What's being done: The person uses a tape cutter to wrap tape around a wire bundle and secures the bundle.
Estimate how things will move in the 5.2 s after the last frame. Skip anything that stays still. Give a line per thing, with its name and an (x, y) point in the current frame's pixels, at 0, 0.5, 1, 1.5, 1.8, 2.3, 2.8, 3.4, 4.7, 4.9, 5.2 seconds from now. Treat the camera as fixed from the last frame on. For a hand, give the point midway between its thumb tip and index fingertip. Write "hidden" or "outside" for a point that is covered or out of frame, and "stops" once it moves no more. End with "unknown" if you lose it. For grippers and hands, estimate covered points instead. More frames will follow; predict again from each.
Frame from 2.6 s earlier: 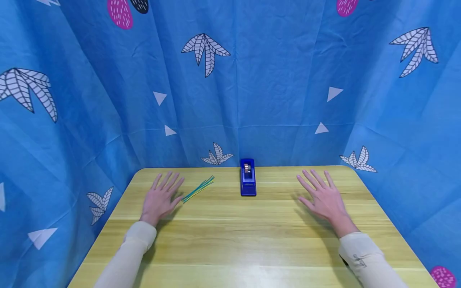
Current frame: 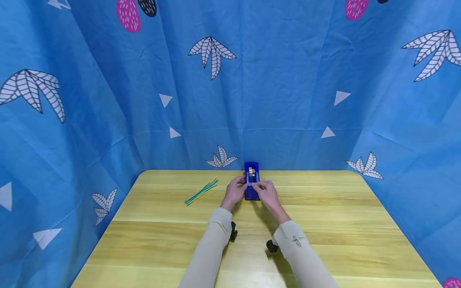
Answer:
right hand: (254, 184) (253, 185) (253, 185) (255, 185) (256, 185) (259, 184) (258, 177) (260, 180) (264, 189) stops

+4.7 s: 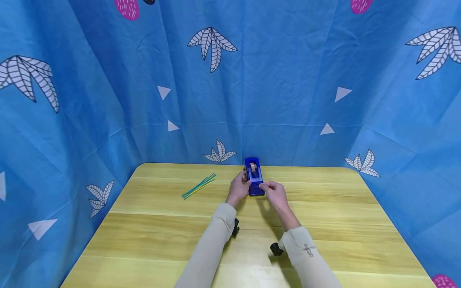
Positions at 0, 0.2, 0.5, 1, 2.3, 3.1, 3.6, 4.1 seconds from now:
strip of clear tape: (257, 182) (258, 182) (257, 182) (258, 185) (259, 188) (260, 190) stops
right hand: (262, 185) (262, 186) (262, 188) (263, 190) (264, 196) (266, 201) (266, 203) (267, 205)

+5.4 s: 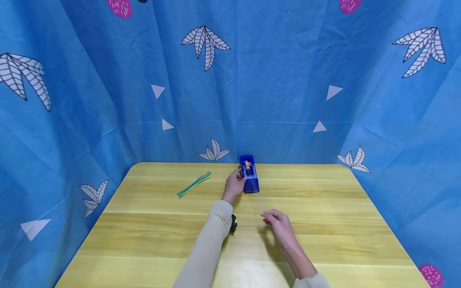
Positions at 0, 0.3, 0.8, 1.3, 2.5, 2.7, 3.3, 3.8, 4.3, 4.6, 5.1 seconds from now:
strip of clear tape: (256, 197) (257, 197) (257, 199) (258, 201) (259, 208) stops
left hand: (245, 171) (245, 172) (245, 172) (244, 172) (245, 172) (245, 172) (245, 172) (245, 172) (245, 172) (244, 172) (231, 170)
right hand: (263, 214) (264, 215) (265, 219) (266, 223) (269, 237) stops

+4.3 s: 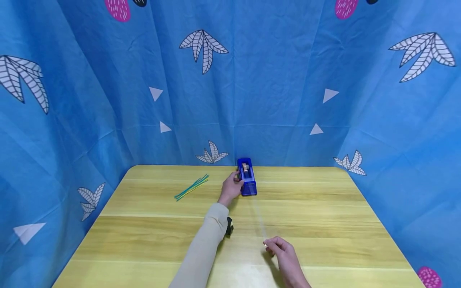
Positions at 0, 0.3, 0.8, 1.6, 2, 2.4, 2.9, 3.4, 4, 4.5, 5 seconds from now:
left hand: (242, 174) (242, 175) (229, 172) (197, 177) (188, 180) (185, 186) (186, 191) stops

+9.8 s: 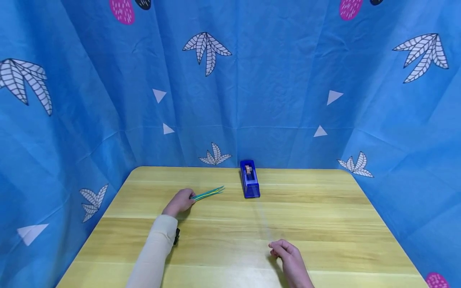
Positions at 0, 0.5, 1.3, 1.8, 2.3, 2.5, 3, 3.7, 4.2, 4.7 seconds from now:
green and yellow wire bundle: (205, 195) (204, 195) (206, 194) (211, 193) (217, 200) (223, 204) (239, 211) (257, 220) (266, 228) (269, 230)
left hand: (198, 199) (198, 198) (198, 196) (203, 195) (211, 201) (216, 205) (229, 211) (247, 221) (255, 228) (259, 230)

